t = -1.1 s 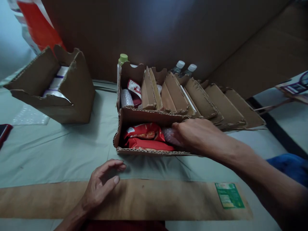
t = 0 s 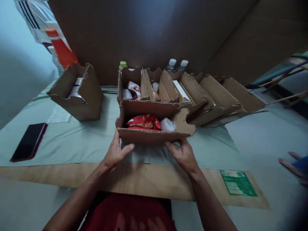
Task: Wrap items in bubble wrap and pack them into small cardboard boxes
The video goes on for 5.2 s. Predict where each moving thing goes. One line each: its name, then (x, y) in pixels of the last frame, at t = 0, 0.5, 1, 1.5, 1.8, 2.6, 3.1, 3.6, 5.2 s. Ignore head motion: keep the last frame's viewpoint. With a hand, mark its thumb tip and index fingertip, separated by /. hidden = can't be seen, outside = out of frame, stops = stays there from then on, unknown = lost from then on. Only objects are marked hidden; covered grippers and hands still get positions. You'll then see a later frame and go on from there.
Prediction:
bubble-wrapped bundle: (167, 126) (185, 133) (117, 128) (102, 109) (106, 99) (110, 83) stops
cardboard box with red snack packets: (154, 126) (170, 132) (93, 143) (90, 126) (102, 113) (105, 96) stops
cardboard box with white and purple packs: (78, 94) (78, 94) (78, 94) (78, 94) (78, 94) (78, 94) (72, 92) (85, 155) (159, 128)
flat bubble wrap sheet: (59, 115) (59, 115) (59, 115) (59, 115) (59, 115) (59, 115) (59, 115) (59, 115) (66, 125)
left hand: (133, 147)/(125, 127) (134, 160)/(121, 128) (84, 177)/(67, 161) (102, 184)/(80, 163) (120, 162)/(98, 139) (93, 149)/(77, 136) (52, 167)/(44, 158) (62, 171)/(59, 156) (78, 131)/(79, 133)
right hand: (166, 143)/(168, 139) (176, 152)/(178, 142) (117, 144)/(121, 129) (108, 126)/(110, 111) (120, 129)/(119, 121) (84, 120)/(78, 103) (70, 106)/(70, 104) (130, 149)/(122, 145) (170, 151)/(177, 142)

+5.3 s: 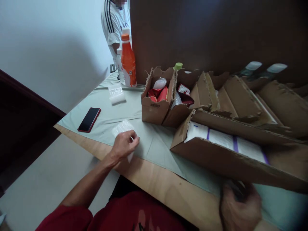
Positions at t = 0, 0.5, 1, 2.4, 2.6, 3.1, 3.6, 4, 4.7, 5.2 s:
flat bubble wrap sheet: (124, 131) (159, 163) (171, 175) (175, 180) (176, 179) (171, 183) (174, 169) (167, 171) (155, 170) (155, 174)
left hand: (137, 137)/(135, 140) (169, 180)/(174, 174) (147, 161)/(147, 158) (157, 170)/(163, 170) (153, 165)/(160, 162) (147, 160)/(150, 159) (143, 162)/(147, 166) (142, 153)/(147, 155) (136, 198)/(150, 187) (138, 189)/(146, 187)
right hand: (224, 182)/(242, 177) (195, 188)/(196, 180) (195, 177)/(195, 179) (188, 185)/(184, 177) (212, 190)/(206, 181) (196, 180)/(194, 177) (195, 194)/(188, 193) (175, 201)/(169, 197) (160, 201)/(155, 192) (155, 206)/(156, 186)

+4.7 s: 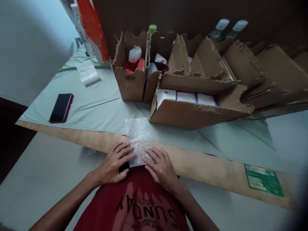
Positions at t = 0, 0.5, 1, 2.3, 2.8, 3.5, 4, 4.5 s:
flat bubble wrap sheet: (139, 141) (139, 144) (138, 139) (153, 150) (152, 150) (213, 100) (191, 102) (198, 96)
left hand: (126, 167)/(137, 156) (127, 160)/(133, 157) (126, 149)/(129, 150) (135, 142)/(141, 141) (140, 154)/(145, 149) (176, 81)/(173, 77) (175, 93)/(173, 94) (186, 86)/(180, 93)
right hand: (147, 164)/(142, 158) (142, 169)/(142, 154) (149, 153)/(144, 150) (173, 154)/(166, 146) (166, 177)/(165, 165) (257, 99)/(261, 97) (216, 100)/(217, 102) (217, 93)/(227, 108)

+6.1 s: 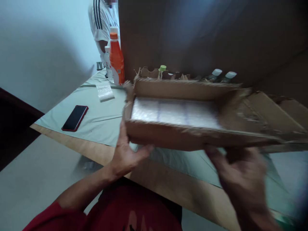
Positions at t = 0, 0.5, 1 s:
cardboard box with white and purple packs: (183, 117) (98, 114) (120, 92)
flat bubble wrap sheet: (174, 114) (97, 111) (120, 88)
left hand: (153, 142)/(131, 111) (107, 140)/(80, 127) (130, 119)/(112, 104)

